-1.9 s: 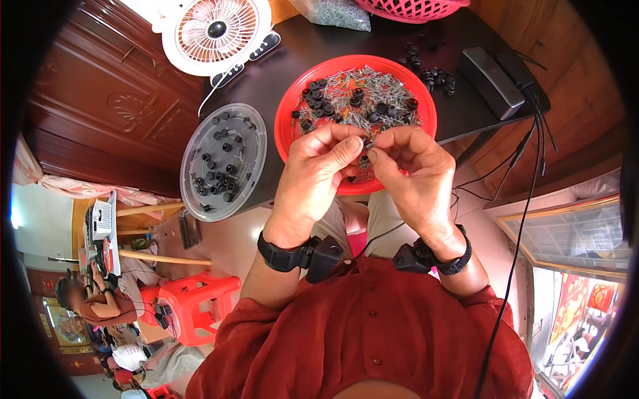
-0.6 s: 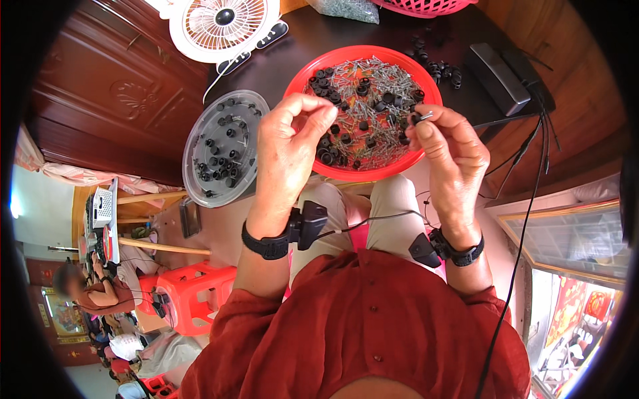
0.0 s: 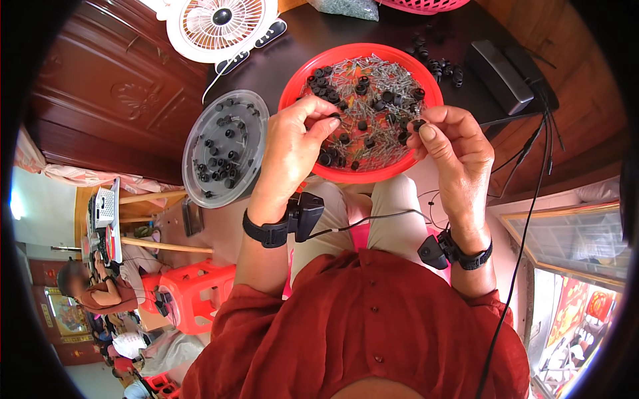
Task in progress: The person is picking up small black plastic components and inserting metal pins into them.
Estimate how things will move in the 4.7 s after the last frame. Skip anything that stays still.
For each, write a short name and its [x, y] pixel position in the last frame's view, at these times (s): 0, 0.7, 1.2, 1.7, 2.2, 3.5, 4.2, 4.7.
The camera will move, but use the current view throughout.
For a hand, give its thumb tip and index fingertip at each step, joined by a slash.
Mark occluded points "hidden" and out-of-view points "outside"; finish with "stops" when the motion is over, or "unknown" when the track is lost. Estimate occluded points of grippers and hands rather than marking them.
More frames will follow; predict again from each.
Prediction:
small black plastic pin holder: [419, 126] [404, 137] [386, 145] [381, 144] [378, 149] [381, 146] [378, 148] [379, 156]
round black plastic cap: [334, 118] [351, 126] [367, 133] [366, 137] [368, 142] [372, 144] [370, 145] [372, 154]
left hand: [336, 125]/[334, 114] [334, 143]/[327, 135] [358, 138]/[368, 114] [354, 138]/[364, 123] [356, 145]/[362, 123] [366, 152]/[366, 130] [367, 151]/[360, 116] [372, 158]/[365, 126]
right hand: [426, 128]/[423, 114] [406, 141]/[404, 128] [393, 153]/[390, 136] [392, 150]/[394, 141] [386, 154]/[388, 147] [394, 148]/[390, 142] [394, 149]/[393, 145] [391, 155]/[393, 150]

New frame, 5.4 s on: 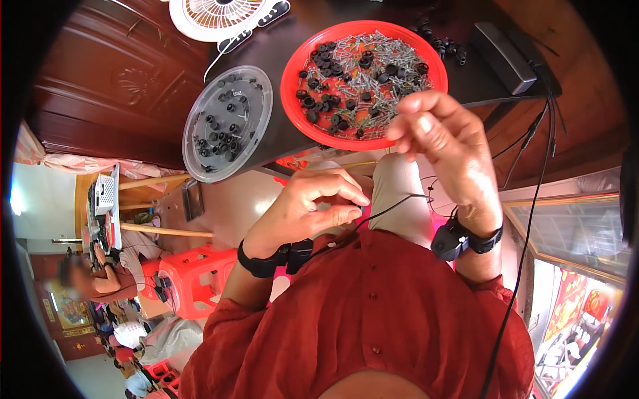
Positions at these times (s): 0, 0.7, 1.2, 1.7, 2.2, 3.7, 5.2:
small black plastic pin holder: hidden [371, 112] [364, 109] [406, 90] [397, 104] [381, 97] [382, 113]
left hand: [359, 213]/[360, 200] [345, 164]/[351, 159] [337, 128]/[336, 119] [338, 109]/[336, 107] [383, 114]/[386, 91] [379, 102]/[385, 93] [380, 124]/[381, 103]
right hand: [416, 117]/[401, 107] [386, 117]/[378, 101] [367, 113]/[365, 103] [411, 96]/[408, 83] [409, 106]/[404, 94] [390, 124]/[398, 113] [400, 121]/[404, 110]

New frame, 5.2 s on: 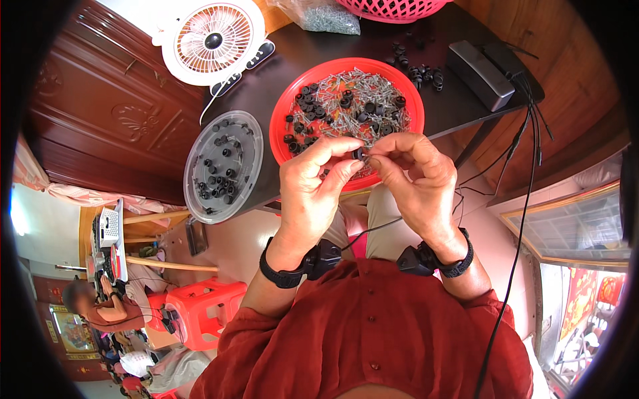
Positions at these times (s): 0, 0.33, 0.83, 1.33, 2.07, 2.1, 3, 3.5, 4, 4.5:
small black plastic pin holder: [359, 154] [365, 163] [359, 144] [383, 149] [388, 140] [388, 140] [368, 145] [367, 149] [366, 154] [372, 148]
round black plastic cap: hidden hidden hidden hidden [300, 129] [301, 129] [355, 143] [356, 148] [358, 151] [365, 147]
left hand: [359, 163]/[358, 144] [351, 166]/[362, 153] [356, 155]/[363, 135] [378, 157]/[385, 143] [296, 135]/[300, 121] [298, 136]/[301, 123] [345, 143]/[357, 132] [346, 149]/[357, 136] [349, 153]/[356, 141] [352, 147]/[361, 135]
right hand: [378, 158]/[380, 149] [378, 167]/[376, 155] [374, 162]/[373, 150] [387, 154]/[388, 143] [388, 148]/[394, 134] [388, 148]/[393, 134] [375, 155]/[377, 144] [372, 158]/[374, 149] [372, 159]/[371, 150] [380, 153]/[378, 142]

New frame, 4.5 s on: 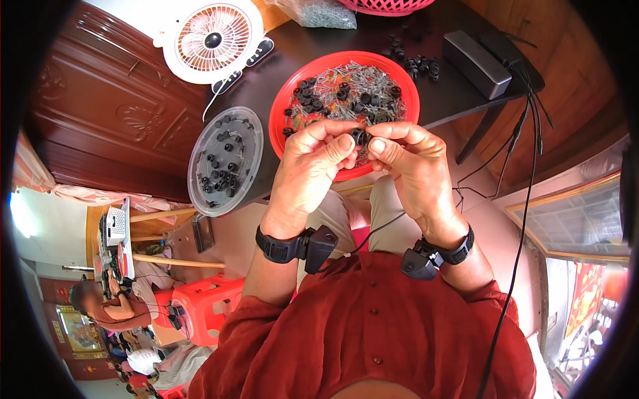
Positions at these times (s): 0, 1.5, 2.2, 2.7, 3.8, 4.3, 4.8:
small black plastic pin holder: [366, 138] [364, 142] [369, 146] [365, 148] [356, 150] stops
round black plastic cap: [359, 137] [359, 139] [365, 144] [361, 147] [349, 148] stops
left hand: [347, 136]/[356, 125] [351, 139]/[360, 125] [361, 147]/[362, 134] [358, 150]/[365, 131] [358, 156]/[354, 134] [353, 157]/[345, 135] [349, 157]/[345, 136]
right hand: [375, 142]/[372, 132] [376, 141]/[372, 140] [381, 142]/[377, 137] [376, 147]/[363, 137] [370, 149]/[361, 141] [367, 155]/[365, 143] [363, 156]/[365, 145]

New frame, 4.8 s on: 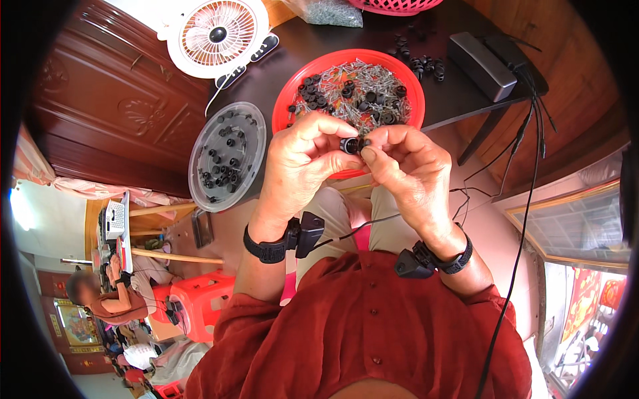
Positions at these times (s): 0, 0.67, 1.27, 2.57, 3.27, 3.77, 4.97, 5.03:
small black plastic pin holder: [359, 145] [358, 147] [358, 150] [360, 169] hidden hidden hidden hidden
round black plastic cap: [349, 146] [348, 148] [352, 150] [355, 168] hidden hidden hidden hidden
left hand: [352, 154]/[349, 133] [355, 159]/[348, 136] [357, 163]/[351, 140] [365, 181]/[359, 161] [325, 177]/[328, 175] [359, 228]/[367, 218] [337, 128]/[337, 115] [340, 125]/[339, 110]
right hand: [368, 153]/[369, 143] [366, 156]/[367, 145] [367, 154]/[367, 146] [367, 166]/[372, 155] [407, 138]/[401, 138] [358, 127]/[356, 116] [387, 123]/[388, 102] [388, 121]/[388, 103]

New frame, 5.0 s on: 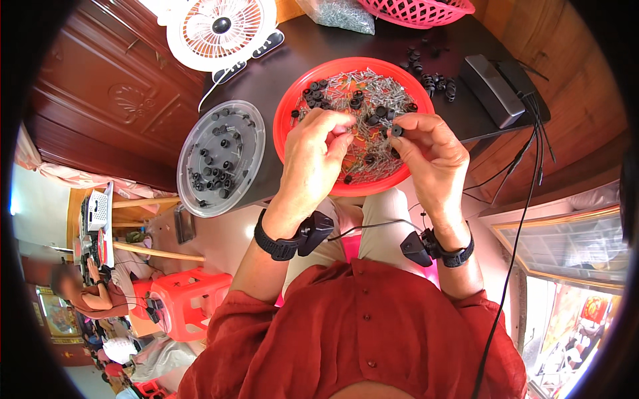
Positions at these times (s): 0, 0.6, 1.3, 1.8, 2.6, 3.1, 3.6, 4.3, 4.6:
small black plastic pin holder: [396, 131] [386, 142] [380, 146] [389, 147] [383, 150] [383, 154] [411, 131] [382, 148] [377, 152]
round black plastic cap: hidden hidden hidden hidden hidden hidden [323, 131] [349, 134] [358, 145]
left hand: [346, 137]/[348, 122] [369, 146]/[369, 123] [353, 141]/[351, 120] [368, 154]/[368, 127] [359, 159]/[372, 126] [372, 163]/[368, 127] [317, 141]/[312, 126] [348, 145]/[348, 123] [354, 156]/[359, 133]
right hand: [399, 140]/[402, 121] [389, 150]/[387, 134] [387, 151]/[389, 144] [392, 150]/[398, 134] [388, 157]/[384, 142] [389, 157]/[386, 144] [425, 129]/[411, 117] [391, 147]/[385, 140] [386, 153]/[383, 147]

